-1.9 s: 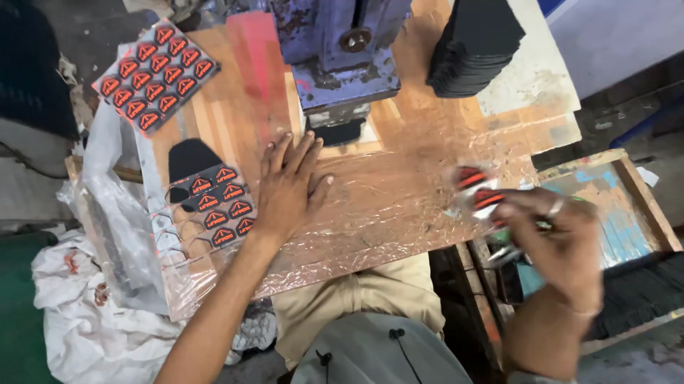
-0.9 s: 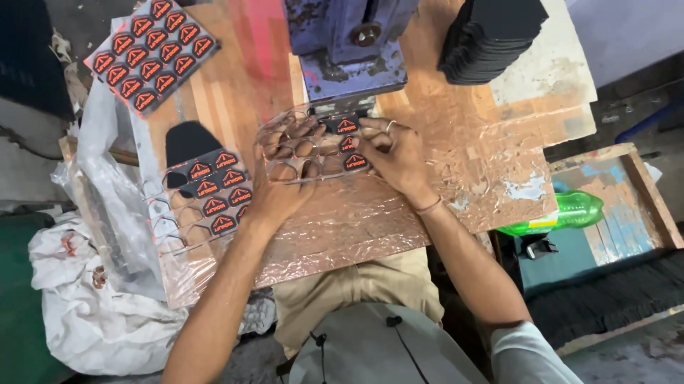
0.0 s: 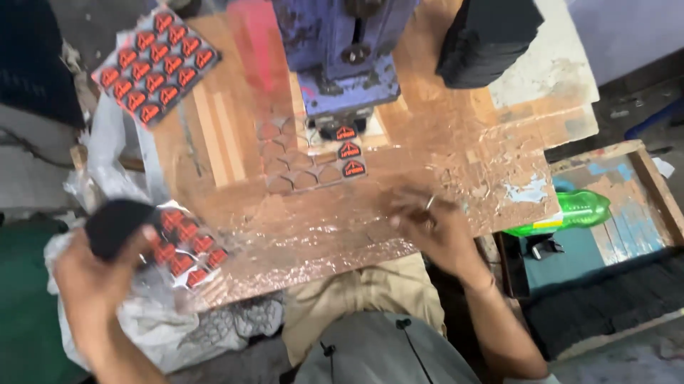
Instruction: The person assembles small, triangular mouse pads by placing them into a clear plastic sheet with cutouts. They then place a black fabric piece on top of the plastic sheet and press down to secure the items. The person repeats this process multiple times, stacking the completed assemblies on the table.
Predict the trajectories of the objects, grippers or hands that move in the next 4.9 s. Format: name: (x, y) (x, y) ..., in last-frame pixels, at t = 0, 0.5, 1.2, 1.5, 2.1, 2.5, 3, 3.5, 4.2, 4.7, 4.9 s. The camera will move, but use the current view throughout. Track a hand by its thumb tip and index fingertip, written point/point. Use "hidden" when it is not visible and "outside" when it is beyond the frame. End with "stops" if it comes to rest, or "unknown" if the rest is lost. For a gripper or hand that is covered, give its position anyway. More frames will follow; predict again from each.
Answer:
clear plastic sheet with orange logo patches (fewer patches): (314, 151) (314, 151) (314, 151) (306, 170) (265, 228) (210, 236) (199, 230) stops
clear plastic sheet with orange logo patches (more patches): (176, 252) (313, 234) (439, 172) (455, 177) (475, 176) (475, 176) (475, 176) (522, 179) (332, 134) stops
black fabric piece: (121, 227) (314, 186) (150, 179) hidden hidden hidden hidden hidden hidden hidden hidden
black fabric piece: (340, 126) (340, 126) (340, 126) (315, 136) (266, 166) (209, 177) (201, 174) stops
black fabric piece: hidden hidden hidden hidden (512, 20) (354, 196) (338, 136) stops
left hand: (153, 231)/(137, 216) (316, 175)/(311, 167) (131, 205)/(94, 201) (317, 142)/(266, 86) (280, 191)/(249, 145) (231, 182)/(173, 135) (339, 177)/(323, 135) (336, 182)/(322, 140) (328, 176)/(324, 140) stops
right hand: (397, 220)/(397, 191) (349, 222)/(358, 200) (491, 149)/(489, 142) (499, 143)/(504, 133) (531, 54)/(533, 44) (371, 255)/(374, 209) (350, 179)/(356, 139) (543, 187)/(549, 197) (379, 134)/(378, 106) stops

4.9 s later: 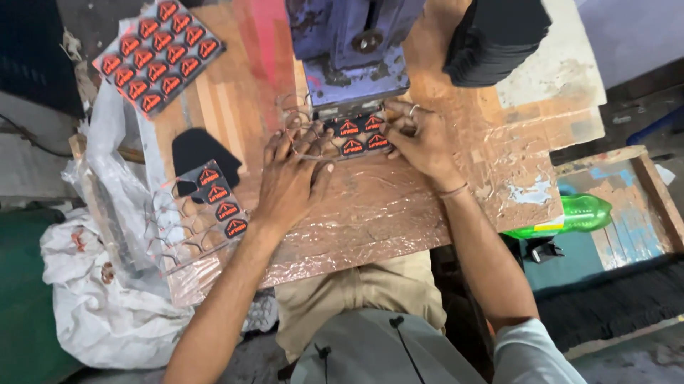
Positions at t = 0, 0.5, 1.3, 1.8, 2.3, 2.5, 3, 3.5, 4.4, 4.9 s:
clear plastic sheet with orange logo patches (fewer patches): (200, 215) (160, 234) (338, 275) (457, 178) (484, 174) (484, 174) (484, 174) (484, 174) (288, 165) (309, 126)
clear plastic sheet with orange logo patches (more patches): (336, 126) (332, 130) (332, 130) (332, 130) (352, 130) (325, 143) (220, 189) (208, 190) stops
black fabric piece: (203, 160) (154, 188) (310, 181) (159, 150) hidden hidden hidden hidden hidden hidden
black fabric piece: (349, 125) (349, 125) (349, 125) (349, 125) (345, 115) (304, 101) (215, 163) (202, 161) stops
black fabric piece: hidden hidden hidden hidden (521, 16) (515, 18) (357, 149) (346, 125) (344, 117) (344, 117)
left hand: (330, 166)/(327, 129) (168, 195)/(151, 180) (309, 175)/(307, 158) (159, 164)/(104, 153) (359, 120)/(336, 65) (326, 130)/(305, 77) (258, 169)/(224, 125) (341, 171)/(329, 129) (334, 172)/(327, 140) (326, 162)/(324, 125)
right hand: (383, 132)/(385, 106) (430, 196)/(427, 181) (344, 291)/(340, 279) (506, 146)/(503, 143) (525, 69)/(564, 15) (523, 66)/(533, 38) (361, 224)/(373, 170) (362, 169)/(364, 128) (339, 170)/(326, 157) (364, 137)/(365, 118)

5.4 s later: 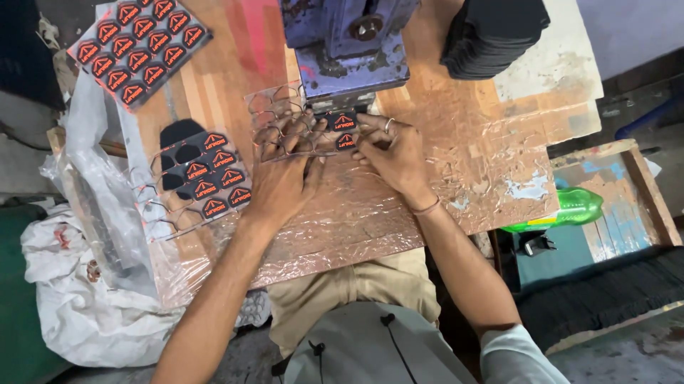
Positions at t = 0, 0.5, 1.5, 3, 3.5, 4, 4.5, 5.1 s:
clear plastic sheet with orange logo patches (fewer patches): (303, 121) (299, 112) (299, 112) (324, 205) (178, 194) (183, 188) stops
clear plastic sheet with orange logo patches (more patches): (198, 187) (195, 182) (306, 215) (468, 156) (468, 156) (468, 156) (482, 160) (314, 177)
black fabric piece: (188, 156) (184, 151) (308, 173) hidden hidden hidden hidden hidden
black fabric piece: (339, 117) (339, 117) (339, 117) (368, 183) (189, 150) (197, 149) stops
black fabric piece: hidden outside outside (499, 9) (347, 157) (338, 113) stops
left hand: (320, 161)/(320, 121) (212, 166)/(144, 114) (310, 158)/(304, 170) (334, 220)/(341, 191) (246, 191)/(210, 147) (330, 166)/(317, 122) (328, 164)/(317, 125) (311, 162)/(322, 123)
right hand: (359, 141)/(359, 116) (392, 176)/(387, 164) (361, 231)/(357, 219) (512, 53)/(518, 22) (356, 237)/(363, 186) (358, 152)/(357, 117) (512, 171)/(543, 152) (362, 175)/(357, 154)

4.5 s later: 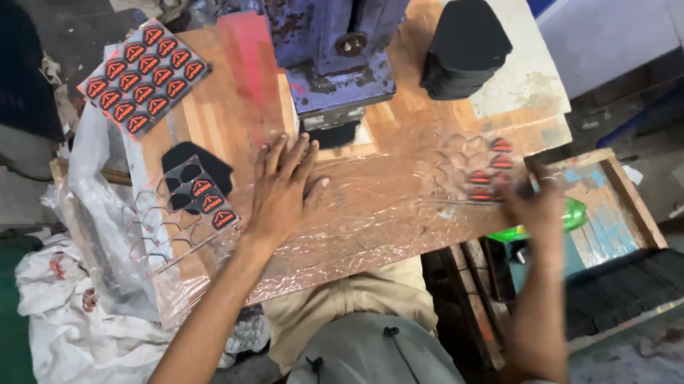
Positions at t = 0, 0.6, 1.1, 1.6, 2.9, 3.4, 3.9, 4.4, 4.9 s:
clear plastic sheet with orange logo patches (fewer patches): (183, 213) (183, 213) (183, 213) (183, 213) (288, 244) (422, 196) (434, 165) (455, 173) (455, 173)
clear plastic sheet with orange logo patches (more patches): (472, 171) (310, 194) (324, 116) (319, 119) (300, 126) (300, 126) (300, 126) (336, 184) (195, 209)
black fabric piece: (196, 174) (196, 174) (196, 174) (196, 174) (290, 197) (275, 192) hidden hidden hidden
black fabric piece: (333, 132) (333, 132) (333, 132) (333, 132) (333, 132) (333, 132) (333, 132) (344, 174) (192, 205)
black fabric piece: (470, 35) (470, 35) (470, 35) (470, 35) (470, 35) (470, 35) (470, 35) (470, 37) (340, 150)
left hand: (323, 181)/(312, 144) (307, 180)/(316, 142) (322, 176)/(310, 140) (323, 175)/(308, 136) (286, 184)/(279, 206) (316, 232)/(315, 207) (298, 177)/(262, 130) (324, 209)/(333, 179) (284, 198)/(249, 154)
right hand: (501, 180)/(530, 161) (357, 190)/(352, 171) (371, 118)/(372, 105) (365, 114)/(364, 111) (316, 221)/(314, 211) (459, 168)/(456, 169) (483, 150)/(483, 142) (480, 83)/(490, 49) (353, 209)/(361, 159)

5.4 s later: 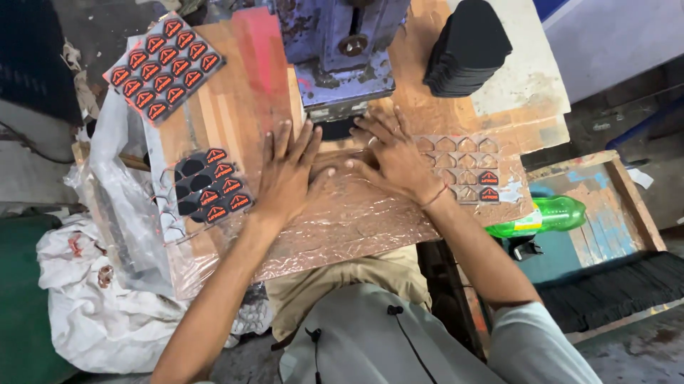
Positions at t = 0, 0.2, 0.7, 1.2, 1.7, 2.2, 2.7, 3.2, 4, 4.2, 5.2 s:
clear plastic sheet with orange logo patches (fewer patches): (456, 170) (456, 170) (486, 174) (307, 125) (300, 114) (298, 116) (291, 111) (291, 111) (291, 111) (291, 111) (215, 185)
clear plastic sheet with orange logo patches (more patches): (200, 192) (200, 192) (200, 192) (200, 192) (200, 192) (200, 192) (205, 192) (294, 193) (435, 156) (422, 159) (455, 167)
black fabric piece: (201, 187) (201, 187) (201, 187) (201, 187) (201, 187) (201, 187) (203, 175) (300, 182) (277, 174) (129, 182) hidden
black fabric piece: (337, 126) (335, 128) (332, 125) (332, 125) (332, 125) (332, 125) (332, 125) (332, 125) (332, 125) (332, 125) (234, 169)
left hand: (331, 172)/(317, 128) (335, 174)/(319, 133) (331, 176)/(319, 137) (328, 174)/(318, 136) (327, 167)/(318, 130) (329, 168)/(316, 129) (241, 187)/(184, 139) (304, 191)/(264, 150) (302, 199)/(307, 176) (159, 177)/(136, 156) (247, 209)/(218, 174)
right hand: (350, 164)/(355, 128) (349, 160)/(355, 136) (508, 197)/(496, 193) (363, 137)/(360, 120) (350, 133)/(352, 123) (348, 132)/(350, 125) (389, 186)/(386, 175) (341, 187)/(333, 175) (458, 169)/(458, 167) (459, 161)/(461, 157) (499, 69)/(507, 61)

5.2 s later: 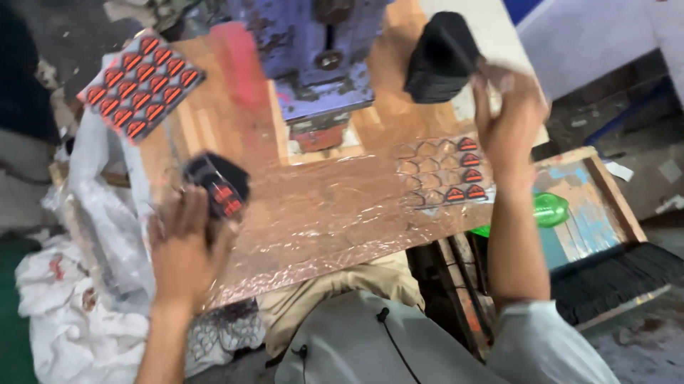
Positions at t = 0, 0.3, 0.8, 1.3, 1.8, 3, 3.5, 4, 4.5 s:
clear plastic sheet with orange logo patches (fewer patches): (198, 201) (175, 199) (175, 199) (175, 199) (175, 199) (175, 199) (177, 194) (272, 234) (363, 293)
clear plastic sheet with orange logo patches (more patches): (441, 173) (441, 173) (441, 173) (492, 176) (280, 185) (304, 114) (290, 115) stops
black fabric piece: (217, 183) (197, 176) (197, 176) (197, 176) (197, 176) (197, 176) (202, 174) (296, 198) (298, 200)
black fabric piece: (450, 45) (329, 165) (321, 138) stops
left hand: (232, 224)/(202, 190) (284, 201)/(246, 155) (319, 179)/(301, 139) (314, 177)/(300, 141) (312, 183)/(306, 144) (323, 176)/(304, 136) (209, 156)/(184, 133) (287, 192)/(276, 184) (301, 180)/(291, 193)
right hand: (476, 77)/(483, 70) (342, 236)/(345, 184) (335, 178)/(335, 139) (519, 186)/(517, 188) (320, 174)/(311, 165) (359, 124)/(357, 123) (391, 173)/(388, 158) (308, 207)/(300, 185) (368, 288)/(365, 280)

